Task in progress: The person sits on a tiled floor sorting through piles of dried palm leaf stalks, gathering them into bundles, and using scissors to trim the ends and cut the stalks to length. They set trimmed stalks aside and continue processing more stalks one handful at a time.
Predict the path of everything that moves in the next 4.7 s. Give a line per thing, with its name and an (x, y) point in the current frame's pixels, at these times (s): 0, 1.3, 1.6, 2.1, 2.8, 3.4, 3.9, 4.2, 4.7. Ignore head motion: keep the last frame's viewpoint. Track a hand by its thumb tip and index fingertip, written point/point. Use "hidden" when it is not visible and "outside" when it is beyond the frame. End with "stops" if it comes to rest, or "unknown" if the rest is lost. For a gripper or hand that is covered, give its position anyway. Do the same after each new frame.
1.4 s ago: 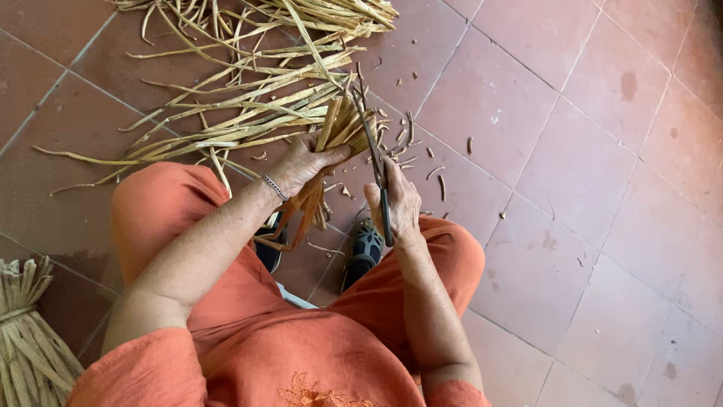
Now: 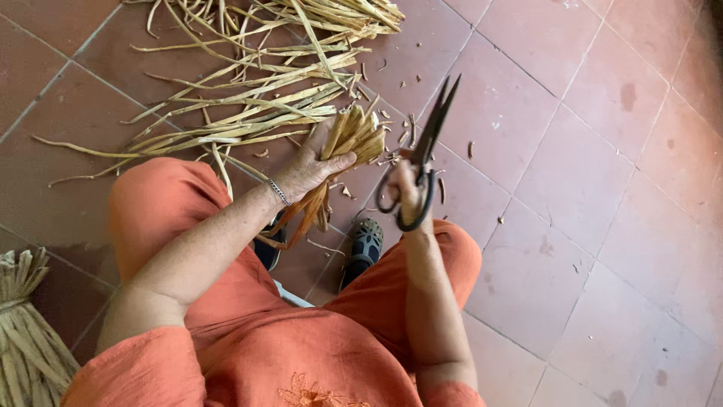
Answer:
large black scissors: (421, 156) (483, 158) (502, 181) (447, 199) (388, 186) (388, 160) (392, 159) (420, 149) (430, 148)
handful of dried palm stalks: (330, 167) (388, 174) (389, 176) (336, 128) (281, 59) (309, 98) (316, 114) (297, 114) (301, 135)
left hand: (353, 157)/(354, 131) (374, 209)/(372, 169) (371, 189)/(377, 186) (335, 85)/(337, 87) (291, 32)/(290, 19) (332, 110)/(336, 90) (337, 125)/(344, 108) (320, 129)/(328, 128) (312, 151)/(321, 157)
right hand: (400, 164)/(401, 152) (439, 155)/(465, 145) (455, 177)/(480, 165) (408, 214)/(424, 192) (379, 208)/(376, 176) (379, 172)/(392, 145) (386, 172)/(380, 161) (432, 157)/(403, 139) (441, 153)/(411, 144)

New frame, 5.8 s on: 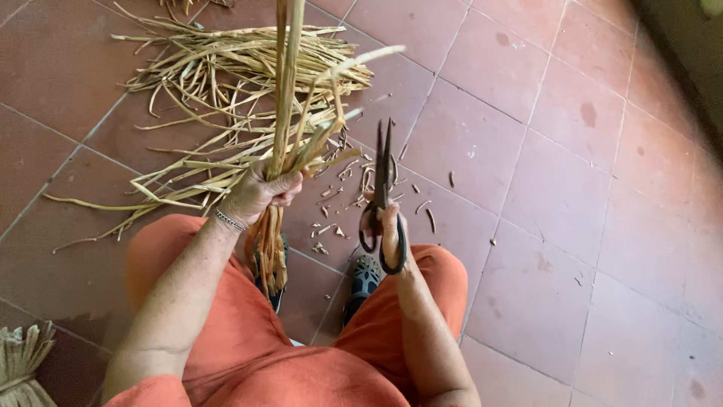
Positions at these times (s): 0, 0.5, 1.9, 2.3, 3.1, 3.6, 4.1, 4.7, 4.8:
large black scissors: (382, 199) (386, 197) (441, 177) (403, 180) (409, 185) (436, 189) (459, 187) (455, 193) (454, 192)
handful of dried palm stalks: (279, 167) (287, 173) (242, 171) (283, 181) (303, 164) (299, 175) (292, 183) (275, 178) (275, 178)
left hand: (298, 176)/(307, 179) (293, 186)/(306, 188) (250, 182)/(268, 187) (283, 192)/(294, 196) (298, 178)/(295, 165) (294, 185)/(291, 169) (283, 188)/(282, 174) (274, 181)/(269, 168) (271, 181)/(267, 167)
right hand: (394, 205)/(367, 195) (394, 203)/(368, 201) (447, 181)/(422, 169) (411, 192)/(392, 169) (414, 201)/(403, 175) (439, 197)/(417, 185) (457, 195)/(448, 181) (473, 207)/(438, 184) (475, 208)/(437, 184)

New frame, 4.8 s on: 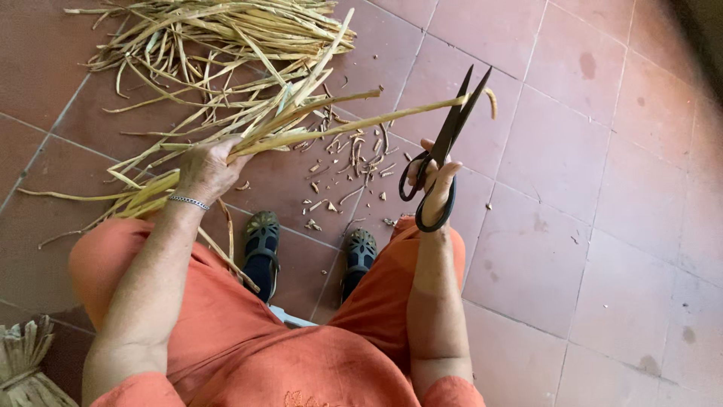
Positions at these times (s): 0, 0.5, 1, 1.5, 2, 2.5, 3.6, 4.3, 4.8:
large black scissors: (441, 150) (472, 160) (462, 123) (416, 97) (401, 96) (391, 105) (385, 103) (384, 120) (412, 110)
handful of dried palm stalks: (243, 147) (154, 86) (16, 192) (74, 399) (110, 377) (109, 343) (124, 283) stops
thinner handful of dried palm stalks: hidden hidden hidden hidden hidden hidden (218, 132) (238, 72) (329, 117)
left hand: (251, 154)/(245, 139) (178, 102)/(161, 99) outside outside/(98, 387) (169, 350)/(181, 351) (183, 280)/(176, 262) (245, 132)/(242, 90) (259, 77)/(249, 61) (328, 142)/(330, 144)
right hand: (461, 166)/(423, 143) (499, 163)/(452, 151) (490, 114)/(444, 118) (436, 69)/(404, 91) (416, 65)/(387, 93) (402, 81)/(381, 106) (393, 87)/(376, 120) (382, 116)/(368, 125) (369, 116)/(397, 95)

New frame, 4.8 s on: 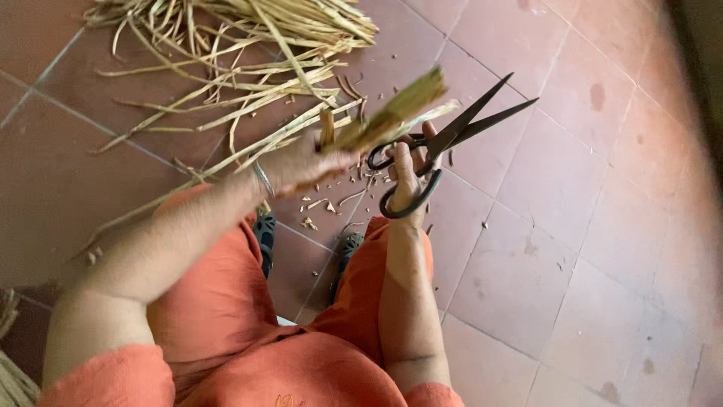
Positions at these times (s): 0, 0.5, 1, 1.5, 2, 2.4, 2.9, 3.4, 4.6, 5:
large black scissors: (441, 144) (409, 145) (395, 145) (401, 144) (421, 158) (397, 154) (373, 154) (376, 163) (373, 161) (354, 162)
thinner handful of dried palm stalks: (356, 136) (363, 160) (351, 163) (342, 151) (346, 166) (324, 150) (313, 133) (312, 132) (313, 138) (317, 134)
left hand: (352, 161)/(352, 161) (364, 184)/(369, 170) (359, 150)/(370, 135) (359, 145)/(358, 140) (364, 172)/(368, 165) (342, 143)/(342, 147) (334, 130)/(330, 127) (329, 121)/(326, 119) (330, 115)/(336, 140) (336, 126)/(340, 132)
right hand: (399, 144)/(427, 124) (373, 163)/(392, 140) (365, 169)/(371, 146) (362, 157)/(384, 139) (383, 158)/(405, 140) (380, 157)/(380, 143) (373, 169)/(367, 153) (372, 179)/(368, 154) (378, 173)/(359, 154) (350, 183)/(360, 156)

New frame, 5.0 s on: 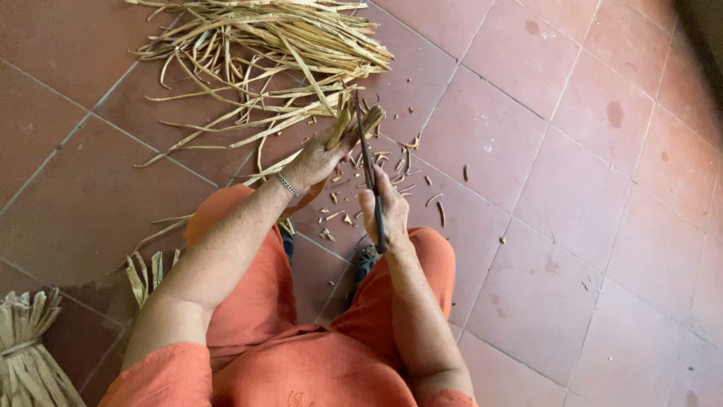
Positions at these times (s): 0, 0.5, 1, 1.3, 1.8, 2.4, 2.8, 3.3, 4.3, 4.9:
large black scissors: (368, 170) (369, 173) (369, 173) (407, 167) (414, 161) (468, 177) (406, 172) (371, 215) (377, 202) (375, 196)
thinner handful of dried palm stalks: (334, 145) (333, 149) (335, 150) (339, 156) (343, 178) (362, 149) (318, 126) (275, 127) (296, 128) (316, 144)
left hand: (352, 137)/(356, 144) (356, 148)/(351, 151) (354, 151)/(357, 147) (360, 172)/(368, 153) (362, 190)/(374, 166) (365, 186)/(366, 201) (325, 111)/(330, 114) (258, 64)/(264, 76) (316, 109)/(322, 105) (343, 137)/(345, 137)
right hand: (364, 189)/(375, 165) (359, 189)/(375, 167) (363, 189)/(376, 172) (395, 177)/(392, 167) (370, 173)/(391, 156) (442, 163)/(458, 154) (374, 191)/(386, 167) (356, 249)/(358, 222) (369, 219)/(375, 197) (373, 205)/(367, 197)

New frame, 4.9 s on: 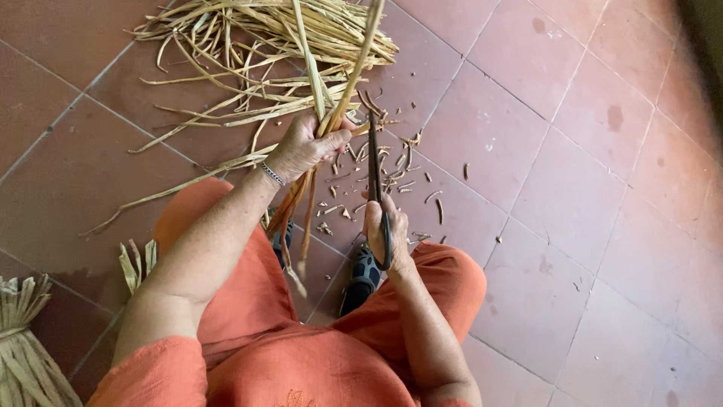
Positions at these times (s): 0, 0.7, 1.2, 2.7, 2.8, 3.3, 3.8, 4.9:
large black scissors: (377, 192) (383, 192) (408, 188) (429, 187) (424, 179) (450, 174) (464, 173) (449, 145)
thinner handful of dried palm stalks: (320, 138) (311, 151) (315, 152) (312, 172) (309, 172) (296, 167) (155, 107) (159, 316)
left hand: (348, 132)/(350, 132) (320, 136)/(329, 169) (330, 143)/(335, 171) (321, 169)/(318, 208) (317, 171)/(314, 212) (322, 183)/(329, 171) (107, 72)/(123, 101) (149, 394)/(179, 394)
right hand: (375, 201)/(368, 193) (399, 204)/(370, 181) (412, 207)/(394, 178) (457, 192)/(412, 173) (455, 185)/(406, 168) (473, 175)/(430, 165) (494, 164)/(448, 162) (470, 125)/(434, 137)

